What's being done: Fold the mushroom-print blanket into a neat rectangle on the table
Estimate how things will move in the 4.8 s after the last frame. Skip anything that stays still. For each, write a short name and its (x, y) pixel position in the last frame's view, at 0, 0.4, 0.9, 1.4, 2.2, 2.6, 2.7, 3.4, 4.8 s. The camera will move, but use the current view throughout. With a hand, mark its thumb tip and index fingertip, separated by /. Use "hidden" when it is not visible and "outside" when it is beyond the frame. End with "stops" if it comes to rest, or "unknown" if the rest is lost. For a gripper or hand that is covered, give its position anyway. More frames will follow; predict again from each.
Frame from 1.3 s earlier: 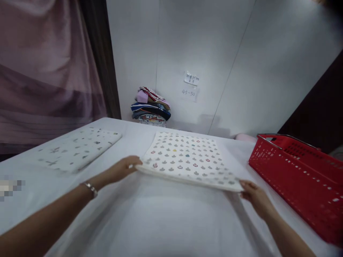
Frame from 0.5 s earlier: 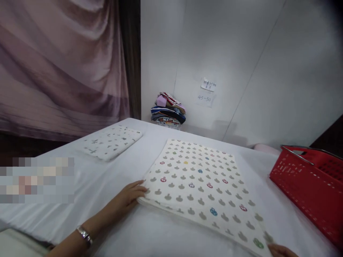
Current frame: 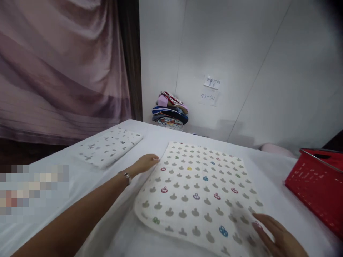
white mushroom-print blanket: (200, 191) (201, 184) (201, 184) (201, 184) (201, 184) (201, 184) (201, 184) (212, 191) (210, 192)
left hand: (159, 161)/(159, 162) (175, 143)/(170, 142) (175, 141)/(173, 137) (182, 150)/(181, 144) (178, 162)/(178, 154) unknown
right hand: (262, 234)/(256, 218) (218, 206)/(214, 190) (219, 207)/(215, 190) (221, 156)/(224, 153) (234, 189)/(235, 178) (242, 203)/(240, 193) (240, 210)/(236, 199) (172, 232)/(170, 232) (177, 236)/(169, 233)

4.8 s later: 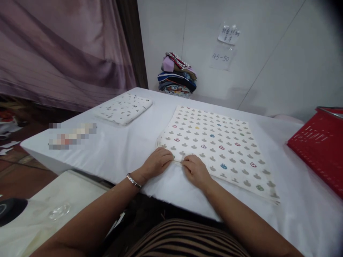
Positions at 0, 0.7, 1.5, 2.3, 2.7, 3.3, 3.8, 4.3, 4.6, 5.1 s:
white mushroom-print blanket: (213, 144) (213, 144) (213, 144) (213, 144) (209, 140) (207, 137) (201, 136) stops
left hand: (171, 160)/(173, 161) (174, 162)/(176, 162) (173, 161)/(175, 163) (174, 159)/(173, 162) (176, 161)/(178, 159) (184, 161)/(186, 162) (212, 168)/(213, 170) (215, 167)/(214, 169) (214, 165)/(214, 168) (216, 164)/(215, 166)
right hand: (186, 166)/(179, 165) (184, 164)/(180, 164) (184, 164)/(181, 165) (183, 164)/(181, 162) (183, 161)/(181, 160) (238, 181)/(233, 178) (287, 195)/(281, 192) (275, 189)/(275, 190) (268, 192)/(264, 190) (244, 182)/(240, 182)

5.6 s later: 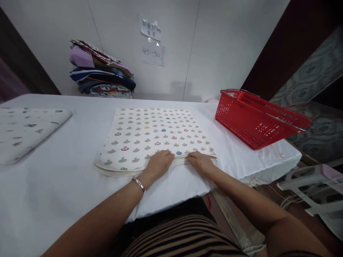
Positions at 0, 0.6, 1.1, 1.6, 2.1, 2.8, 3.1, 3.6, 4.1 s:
left hand: (173, 157)/(173, 159) (172, 159)/(175, 159) (173, 161)/(176, 162) (174, 160)/(175, 160) (170, 160)/(174, 158) (164, 158)/(166, 159) (164, 158)/(167, 159) (164, 158)/(169, 157) (166, 161)/(171, 160)
right hand: (190, 160)/(188, 162) (193, 162)/(189, 164) (193, 163)/(188, 163) (191, 162)/(187, 163) (179, 163)/(177, 162) (173, 162)/(173, 165) (171, 163)/(172, 166) (175, 163)/(171, 165) (178, 161)/(173, 163)

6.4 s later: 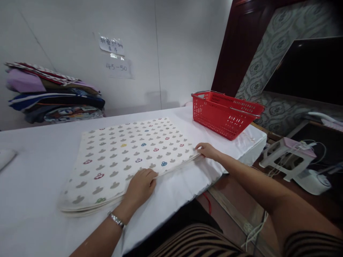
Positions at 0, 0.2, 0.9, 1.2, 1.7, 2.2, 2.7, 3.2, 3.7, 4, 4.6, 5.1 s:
left hand: (152, 179)/(156, 178) (152, 176)/(155, 175) (150, 175)/(154, 173) (150, 178)/(154, 179) (151, 178)/(155, 178) (157, 177)/(161, 177) (160, 176)/(161, 176) (173, 171)/(171, 172) unknown
right hand: (197, 148)/(196, 147) (197, 149)/(197, 148) (195, 144)/(195, 146) (197, 154)/(198, 152) (196, 159)/(201, 161) unknown

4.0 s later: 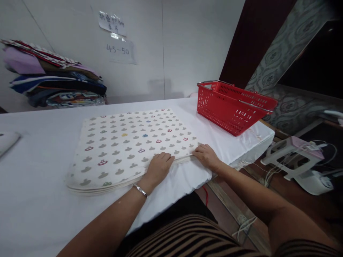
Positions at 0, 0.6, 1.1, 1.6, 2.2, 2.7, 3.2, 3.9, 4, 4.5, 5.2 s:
left hand: (168, 161)/(172, 161) (168, 162)/(172, 164) (172, 163)/(172, 164) (171, 161)/(174, 162) (173, 163)/(174, 167) (173, 163)/(173, 167) (174, 161)/(173, 164) (174, 162)/(174, 164) (174, 163)/(174, 165) (176, 164)/(176, 164) (178, 159)/(179, 161)
right hand: (194, 155)/(193, 155) (195, 156)/(195, 159) (194, 157)/(194, 158) (195, 155)/(194, 157) (198, 158)/(195, 159) (196, 159)/(195, 162) (188, 160)/(188, 159) (189, 160)/(188, 161) (189, 160)/(188, 161) (188, 161)/(188, 162) (196, 155)/(192, 154)

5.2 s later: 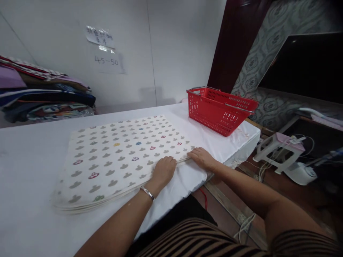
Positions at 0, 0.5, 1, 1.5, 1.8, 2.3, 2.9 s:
right hand: (190, 158)/(187, 157) (197, 154)/(194, 154) (194, 155)/(192, 157) (191, 156)/(188, 156) (191, 156)/(188, 157) (191, 159)/(190, 160) (191, 160)/(190, 160)

